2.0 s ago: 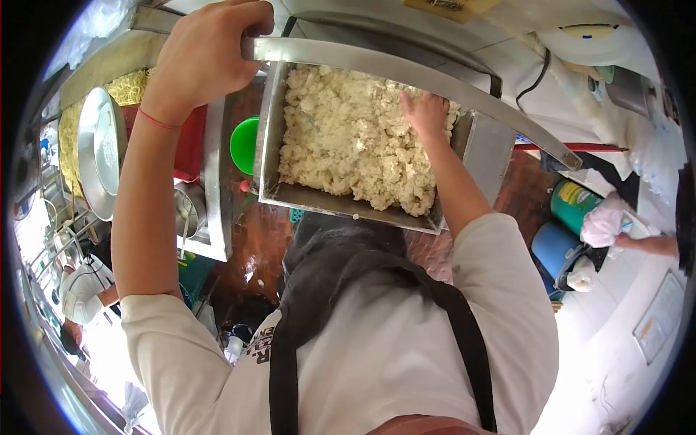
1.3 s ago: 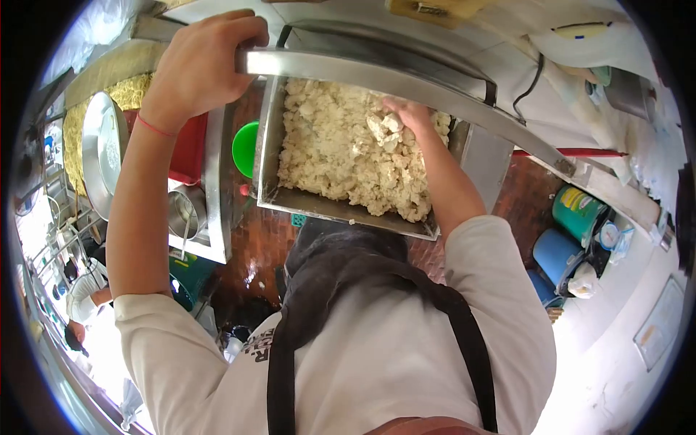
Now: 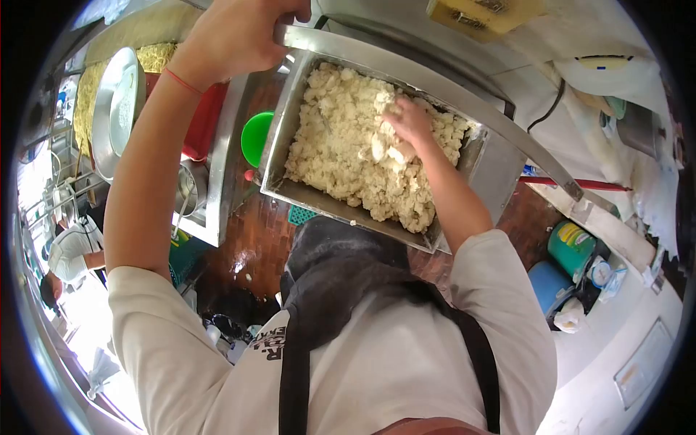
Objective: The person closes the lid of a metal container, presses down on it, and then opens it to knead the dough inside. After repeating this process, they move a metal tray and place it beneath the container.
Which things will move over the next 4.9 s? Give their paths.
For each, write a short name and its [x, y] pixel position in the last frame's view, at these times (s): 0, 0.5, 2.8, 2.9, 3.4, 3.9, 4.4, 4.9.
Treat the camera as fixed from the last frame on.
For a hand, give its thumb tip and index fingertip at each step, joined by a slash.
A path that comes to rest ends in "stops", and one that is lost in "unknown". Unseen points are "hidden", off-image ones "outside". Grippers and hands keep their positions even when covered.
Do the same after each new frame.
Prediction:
stainless steel lid with handle: [440, 83] [399, 89] hidden [472, 111] [448, 90] [426, 110] [386, 183] [381, 166]
crumbly pale dough: [368, 147] [362, 149] hidden [371, 148] [369, 150] [357, 228] hidden hidden
left hand: [278, 39]/[300, 16] [288, 49]/[287, 26] unknown
right hand: [378, 114]/[393, 103] [362, 101]/[387, 110] unknown

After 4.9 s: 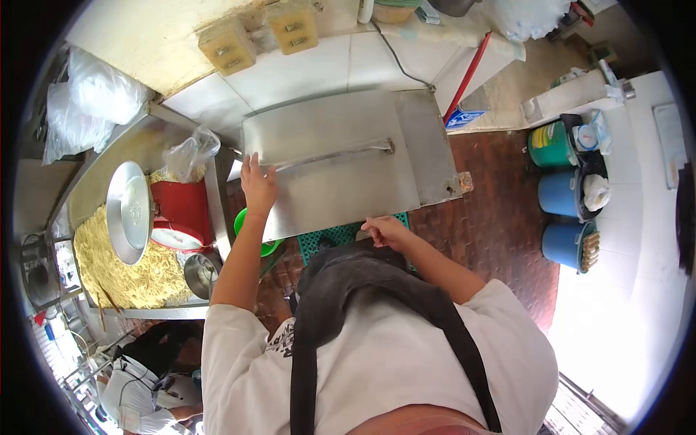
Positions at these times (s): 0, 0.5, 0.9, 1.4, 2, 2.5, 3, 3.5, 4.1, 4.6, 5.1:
left hand: [271, 168]/[255, 155] [262, 205]/[252, 204] [251, 165]/[251, 173] [250, 163]/[251, 172] [251, 165]/[252, 172] [251, 172]/[251, 179] [251, 169]/[252, 179] stops
right hand: [367, 217]/[366, 228] [392, 177]/[412, 159] [458, 165]/[468, 161] [460, 175]/[469, 178] [461, 183]/[466, 175] [461, 182]/[467, 180] [461, 180]/[469, 178] [378, 139]/[403, 128] stops

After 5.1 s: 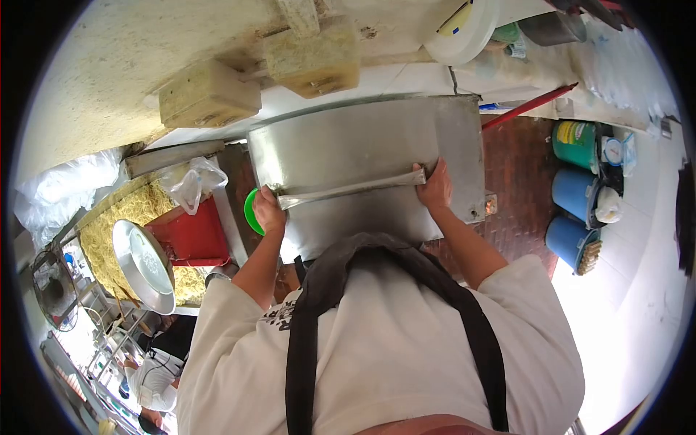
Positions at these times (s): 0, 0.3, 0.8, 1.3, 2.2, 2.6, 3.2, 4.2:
stainless steel lid with handle: [348, 178] [347, 178] [348, 178] [347, 179] [348, 177] [351, 176] [359, 173] [362, 178]
left hand: [266, 187]/[268, 195] [266, 187]/[268, 195] [267, 187]/[268, 195] [266, 188]/[268, 197] [264, 189]/[269, 196] [266, 185]/[265, 185] [350, 197]/[336, 192] [343, 195]/[334, 191]
right hand: [415, 166]/[442, 156] [414, 167]/[441, 156] [415, 166]/[442, 155] [415, 166]/[442, 155] [416, 167]/[442, 158] [416, 166]/[441, 157] [417, 169]/[442, 158] [491, 209]/[495, 200]

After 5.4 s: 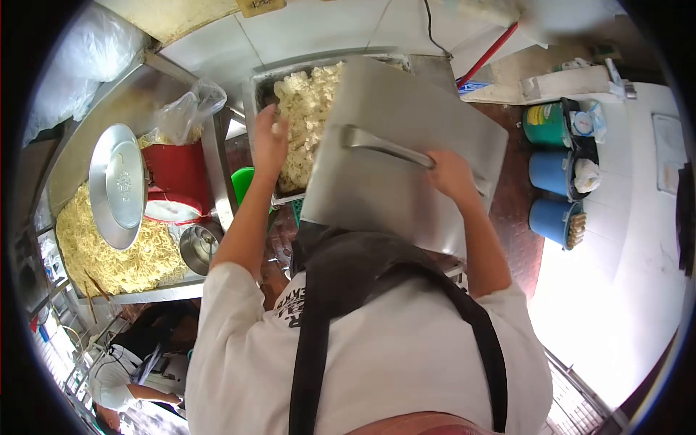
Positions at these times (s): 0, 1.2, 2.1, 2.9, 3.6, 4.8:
stainless steel lid with handle: [400, 158] [504, 235] [486, 189] [511, 229] [535, 250] [514, 231]
crumbly pale dough: [304, 122] [361, 125] [347, 120] [389, 120] [383, 126] [355, 119]
left hand: [285, 119]/[272, 107] [381, 130]/[375, 116] [303, 125]/[297, 105] [417, 138]/[404, 118] [401, 127]/[381, 117] [356, 118]/[352, 114]
right hand: [432, 171]/[427, 161] [515, 256]/[517, 257] [503, 211]/[508, 216] [522, 255]/[524, 253] [537, 269]/[538, 270] [521, 253]/[524, 258]

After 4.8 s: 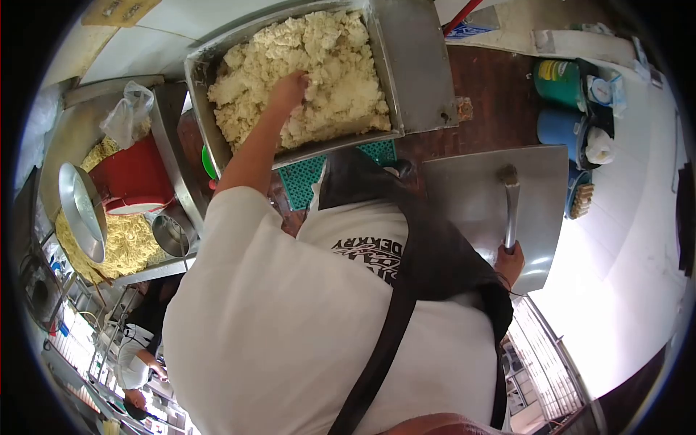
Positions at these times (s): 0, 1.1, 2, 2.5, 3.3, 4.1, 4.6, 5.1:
stainless steel lid with handle: [500, 215] [465, 178] [273, 96] [290, 89] [286, 83] [286, 85] [284, 84] [278, 78]
left hand: [305, 80]/[302, 74] [268, 110]/[264, 108] [211, 126]/[190, 119] [201, 118]/[196, 115] [191, 91]/[195, 102] [191, 93]/[195, 101] [194, 99]/[198, 110] [196, 101]/[200, 114]
right hand: [504, 243]/[507, 250] [487, 208]/[490, 201] [285, 96]/[280, 87] [302, 82]/[295, 66] [459, 107]/[467, 104] [458, 109]/[466, 107] [439, 93]/[454, 89] [357, 54]/[389, 36]

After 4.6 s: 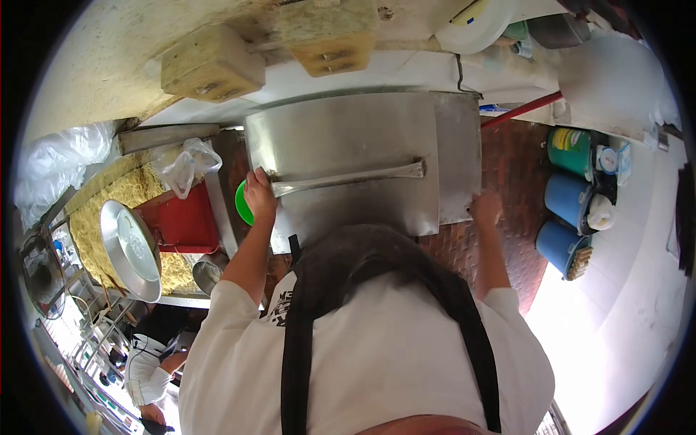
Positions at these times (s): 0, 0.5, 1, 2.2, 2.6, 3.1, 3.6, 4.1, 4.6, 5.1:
left hand: [259, 168]/[259, 176] [260, 170]/[260, 181] [260, 170]/[260, 179] [261, 171]/[262, 182] [262, 171]/[262, 181] [262, 170]/[261, 181] [262, 171]/[261, 180] [259, 172]/[260, 181] [255, 172]/[256, 181] [262, 183]/[263, 189]
right hand: [469, 194]/[481, 189] [413, 161]/[441, 147] [414, 160]/[440, 147] [414, 161]/[441, 152] [414, 161]/[441, 152] [414, 160]/[441, 151] [417, 160]/[443, 151] [420, 171]/[442, 153] stops

